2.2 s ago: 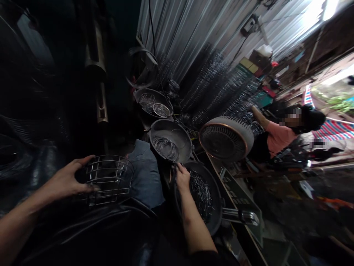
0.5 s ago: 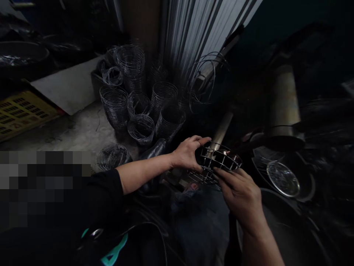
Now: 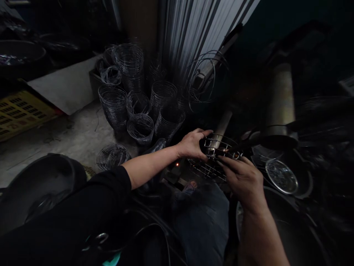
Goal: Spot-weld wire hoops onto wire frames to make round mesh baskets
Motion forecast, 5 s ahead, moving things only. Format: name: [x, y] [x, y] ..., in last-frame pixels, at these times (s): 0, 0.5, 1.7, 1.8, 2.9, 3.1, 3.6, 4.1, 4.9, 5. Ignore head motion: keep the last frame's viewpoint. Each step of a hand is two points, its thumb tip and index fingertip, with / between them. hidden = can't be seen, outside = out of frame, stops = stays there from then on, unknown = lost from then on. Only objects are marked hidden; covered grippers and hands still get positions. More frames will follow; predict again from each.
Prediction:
round wire grid basket frame: [220, 157] [219, 151] [214, 170] [217, 167] [218, 152] [215, 152] [203, 176] [217, 167] [220, 158] [220, 157]
left hand: [207, 163]/[213, 133] [207, 160]/[208, 124] [200, 180]/[207, 145] [203, 175]/[209, 142] [205, 160]/[203, 122] [198, 160]/[193, 137] [193, 188]/[200, 151] [206, 176]/[210, 142] [211, 163]/[213, 134] [212, 161]/[213, 132]
right hand: [221, 162]/[217, 159] [223, 182]/[226, 169] [215, 184]/[210, 178] [217, 179]/[214, 174] [216, 181]/[220, 167] [204, 195]/[203, 184] [200, 189]/[198, 180] [215, 178]/[210, 173] [220, 162]/[217, 159] [222, 162]/[220, 156]

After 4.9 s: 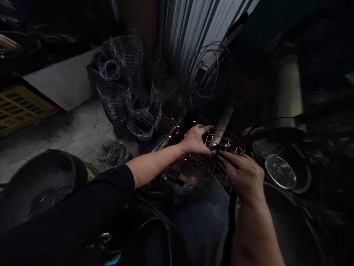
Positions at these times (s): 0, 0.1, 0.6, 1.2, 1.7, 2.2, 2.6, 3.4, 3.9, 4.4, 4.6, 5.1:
round wire grid basket frame: [221, 153] [221, 152] [218, 146] [202, 169] [216, 162] [222, 155] [222, 150] [200, 168] [203, 176] [211, 170] [215, 165] [222, 155]
left hand: [212, 158]/[214, 129] [213, 156]/[214, 128] [207, 157]/[202, 122] [194, 185]/[199, 146] [206, 174]/[209, 138] [213, 163]/[215, 134] [217, 155]/[215, 125] [186, 176]/[192, 141] [191, 186]/[199, 150] [202, 181]/[207, 148] [206, 177]/[210, 143] [212, 164]/[215, 134]
right hand: [221, 157]/[218, 154] [224, 157]/[221, 151] [214, 183]/[219, 167] [199, 181]/[195, 174] [216, 175]/[209, 169] [220, 162]/[215, 158] [235, 164]/[237, 152] [205, 197]/[202, 182] [200, 207]/[198, 192] [209, 185]/[204, 178] [213, 180]/[210, 174] [219, 165]/[216, 160]

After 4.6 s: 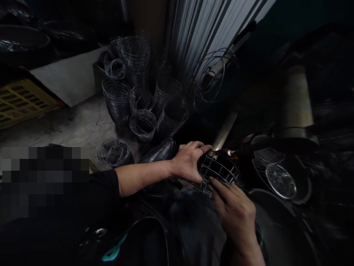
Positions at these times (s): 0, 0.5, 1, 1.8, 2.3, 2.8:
round wire grid basket frame: [217, 170] [224, 161] [225, 156] [217, 151] [207, 177] [221, 168]
left hand: [206, 181]/[213, 148] [213, 169]/[218, 139] [218, 161]/[220, 134] [200, 158]/[197, 133] [197, 189]/[208, 155] [208, 177]/[220, 146]
right hand: [214, 185]/[211, 179] [221, 171]/[218, 166] [224, 162]/[222, 157] [212, 199]/[213, 188] [202, 187]/[199, 180] [220, 180]/[213, 173]

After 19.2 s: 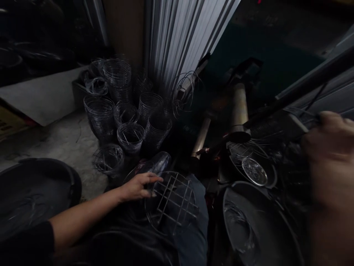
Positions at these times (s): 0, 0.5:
left hand: [155, 196]/[163, 180] [146, 206]/[155, 169]

